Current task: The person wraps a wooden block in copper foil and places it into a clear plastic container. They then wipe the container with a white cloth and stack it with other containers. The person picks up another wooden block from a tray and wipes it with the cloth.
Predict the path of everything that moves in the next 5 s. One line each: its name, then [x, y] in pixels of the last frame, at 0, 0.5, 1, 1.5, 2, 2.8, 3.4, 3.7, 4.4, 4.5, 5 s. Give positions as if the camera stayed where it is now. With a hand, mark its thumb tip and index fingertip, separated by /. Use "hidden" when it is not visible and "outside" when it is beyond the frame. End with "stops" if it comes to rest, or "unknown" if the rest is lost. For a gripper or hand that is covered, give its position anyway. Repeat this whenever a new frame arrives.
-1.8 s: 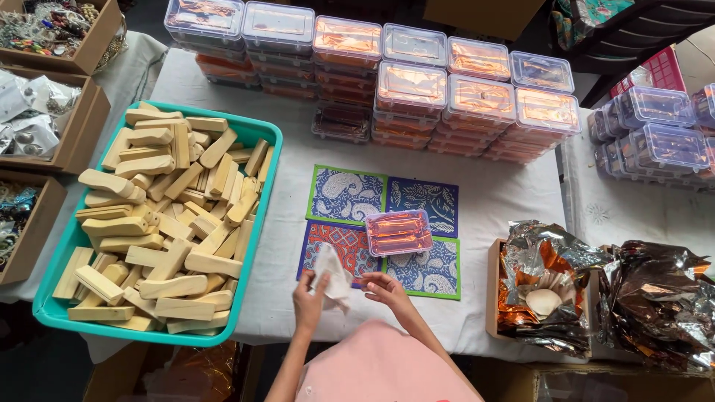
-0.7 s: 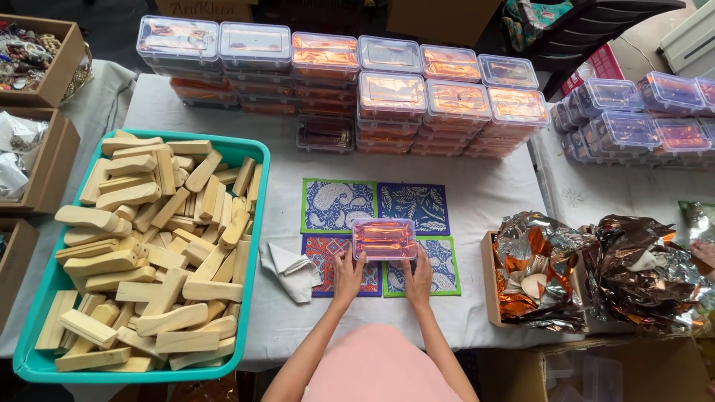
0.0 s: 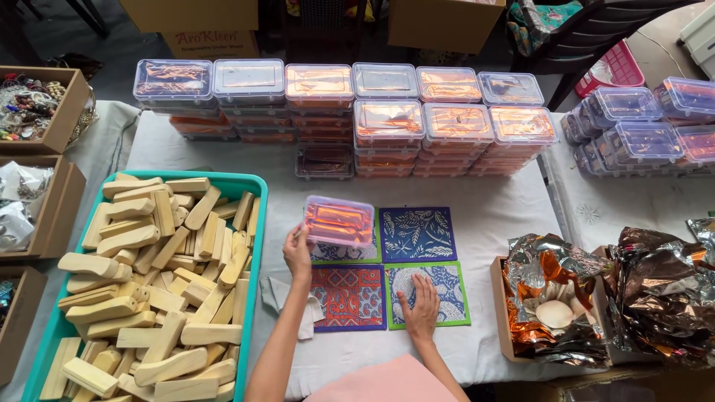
clear plastic container with copper foil contents: [338, 222] [319, 164] [321, 157] stops
white cloth: [293, 304] [293, 304] [293, 304] [293, 304] [293, 304] [293, 304] [293, 304] [293, 304] [339, 301] [374, 306] [403, 317]
left hand: [305, 227]/[301, 223] [290, 174]/[287, 174] [313, 168]/[294, 165] [315, 165]/[295, 165] [384, 304]/[371, 271] [376, 311]/[376, 293] [381, 333]/[376, 306] [360, 323]/[351, 303] [334, 320]/[333, 312] [365, 328]/[365, 320] [389, 311]/[387, 308]
right hand: [398, 292]/[415, 274] [395, 290]/[410, 274] [393, 291]/[409, 275] [394, 291]/[409, 274] [399, 288]/[409, 274] [382, 308]/[388, 284] [384, 309]/[386, 290] [378, 310]/[386, 289] [381, 309]/[379, 294] [396, 301]/[384, 291] [421, 304]/[411, 293]

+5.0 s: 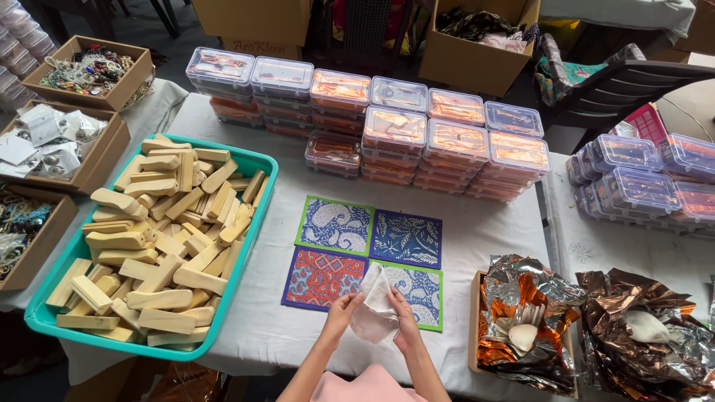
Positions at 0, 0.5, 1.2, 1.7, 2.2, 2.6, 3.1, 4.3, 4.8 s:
white cloth: [374, 305] [380, 301] [364, 286] [400, 293] [376, 289] [373, 301] [359, 285] [378, 297] [392, 288]
pale wooden block: hidden hidden hidden hidden hidden hidden hidden [249, 186] [347, 261]
curved pale wooden block: [115, 200] [115, 200] [115, 200] [115, 200] [115, 200] [134, 183] [176, 214] stops
left hand: [361, 295]/[361, 293] [393, 310]/[390, 294] [386, 288]/[385, 279] [309, 271]/[300, 258] [108, 174]/[73, 166] [164, 159]/[143, 153] [241, 222]/[239, 207] [258, 189]/[244, 171] [343, 252]/[337, 237]
right hand: [392, 294]/[387, 284] [400, 300]/[386, 291] [410, 301]/[397, 294] [403, 286]/[387, 279] [403, 305]/[383, 293] [401, 326]/[379, 309] [392, 278]/[364, 265] [402, 284]/[376, 266] [415, 280]/[397, 265]

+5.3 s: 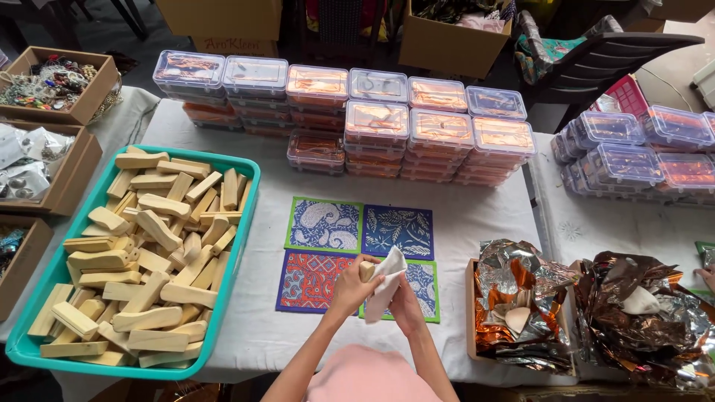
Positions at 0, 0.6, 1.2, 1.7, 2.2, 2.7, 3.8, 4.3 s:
white cloth: [385, 281] [357, 250] [393, 287] [394, 285] [378, 288] [391, 281] [380, 287] [377, 294]
pale wooden block: [366, 270] [344, 265] [365, 274] [390, 283] [376, 270] [386, 286] [383, 291] [353, 276]
left hand: [385, 277]/[375, 262] [362, 263]/[354, 256] [383, 275]/[376, 274] [393, 301]/[391, 287] [379, 296]/[351, 262] [373, 287]/[372, 277] [386, 314]/[370, 279] [364, 283]/[352, 259]
right hand: [405, 275]/[389, 270] [381, 285]/[372, 272] [400, 279]/[382, 272] [399, 279]/[386, 272] [385, 278]/[376, 271] [401, 269]/[390, 268] [395, 281]/[384, 275] [379, 278]/[368, 279]

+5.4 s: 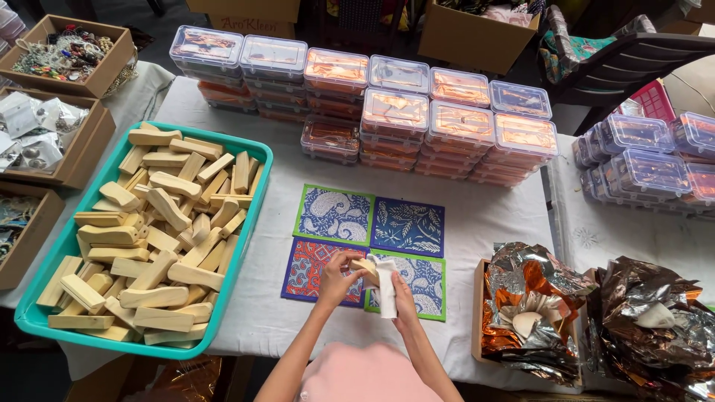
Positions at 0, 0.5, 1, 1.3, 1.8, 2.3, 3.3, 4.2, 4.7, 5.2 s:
white cloth: [387, 288] [387, 276] [389, 285] [388, 276] [379, 285] [389, 278] [386, 280] [390, 284] [372, 287] [383, 291]
pale wooden block: [366, 270] [389, 278] [372, 272] [392, 288] [362, 260] [390, 289] [390, 289] [372, 284] [372, 277] [362, 290]
left hand: [367, 272]/[361, 256] [388, 300]/[375, 276] [364, 264]/[369, 255] [395, 308]/[370, 264] [374, 284]/[342, 247] [393, 310]/[367, 261] [394, 314]/[373, 265] [369, 283]/[372, 268] [381, 306]/[362, 258] [360, 301]/[361, 276]
right hand: [392, 272]/[381, 271] [405, 271]/[390, 267] [391, 273]/[383, 272] [404, 272]/[391, 267] [381, 274]/[370, 274] [407, 275]/[392, 271] [402, 276]/[389, 271] [394, 275]/[387, 273] [386, 277]/[373, 272] [382, 281]/[377, 285]

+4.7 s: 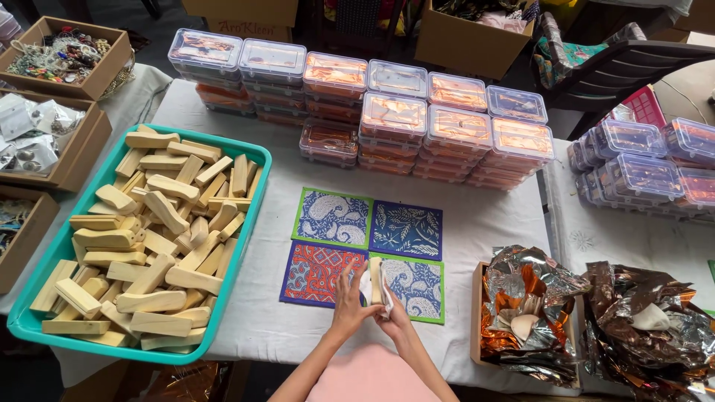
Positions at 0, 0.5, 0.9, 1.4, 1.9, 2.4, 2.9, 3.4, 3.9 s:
white cloth: [374, 290] [385, 295] [412, 287] [408, 288] [419, 285] [401, 281] [406, 279] [379, 290] [402, 277]
pale wooden block: [375, 280] [365, 294] [371, 251] stops
curved pale wooden block: [166, 212] [166, 212] [166, 212] [166, 212] [169, 206] [239, 189] [403, 288] [376, 258] [397, 294]
left hand: [384, 310]/[366, 262] [363, 304]/[364, 280] [364, 268]/[361, 247] [317, 241]/[315, 232] [205, 210]/[184, 200] [254, 212]/[260, 207] [398, 327]/[403, 312] [380, 294]/[370, 256] [388, 299]/[392, 281]
right hand: [389, 281]/[376, 276] [384, 285]/[379, 288] [428, 277]/[418, 274] [424, 277]/[409, 271] [436, 283]/[418, 267] [423, 279]/[406, 267] [416, 276]/[400, 271] [391, 276]/[378, 271] [411, 273]/[401, 273]

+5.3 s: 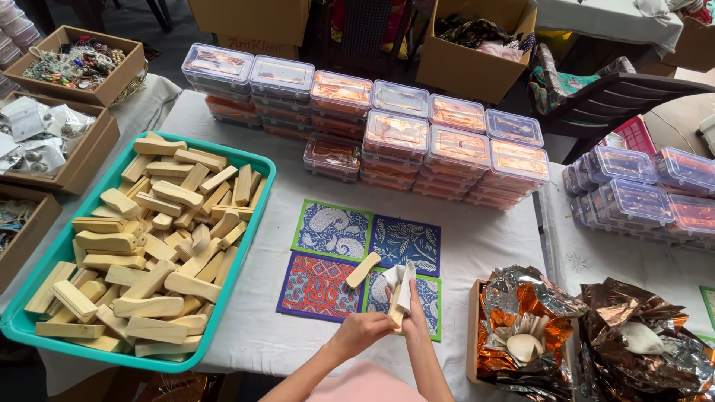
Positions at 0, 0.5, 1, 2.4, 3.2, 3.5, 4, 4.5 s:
white cloth: [400, 285] [386, 292] [377, 284] [383, 289] [389, 292] [372, 290] [396, 289] [386, 291]
curved pale wooden block: [398, 306] [378, 294] [373, 266] [366, 281] [388, 304] [374, 272] [387, 300] [383, 301]
left hand: [392, 330]/[392, 320] [388, 317]/[384, 283] [375, 307]/[364, 265] [371, 297]/[347, 264] [393, 327]/[383, 298] [370, 301]/[357, 270] [379, 296]/[382, 287] [384, 315]/[360, 275]
right hand: [411, 280]/[397, 278] [396, 280]/[383, 276] [379, 289]/[378, 281] [384, 285]/[377, 283] [407, 289]/[388, 284] [384, 289]/[371, 287] [402, 289]/[392, 287] [397, 287]/[382, 283]

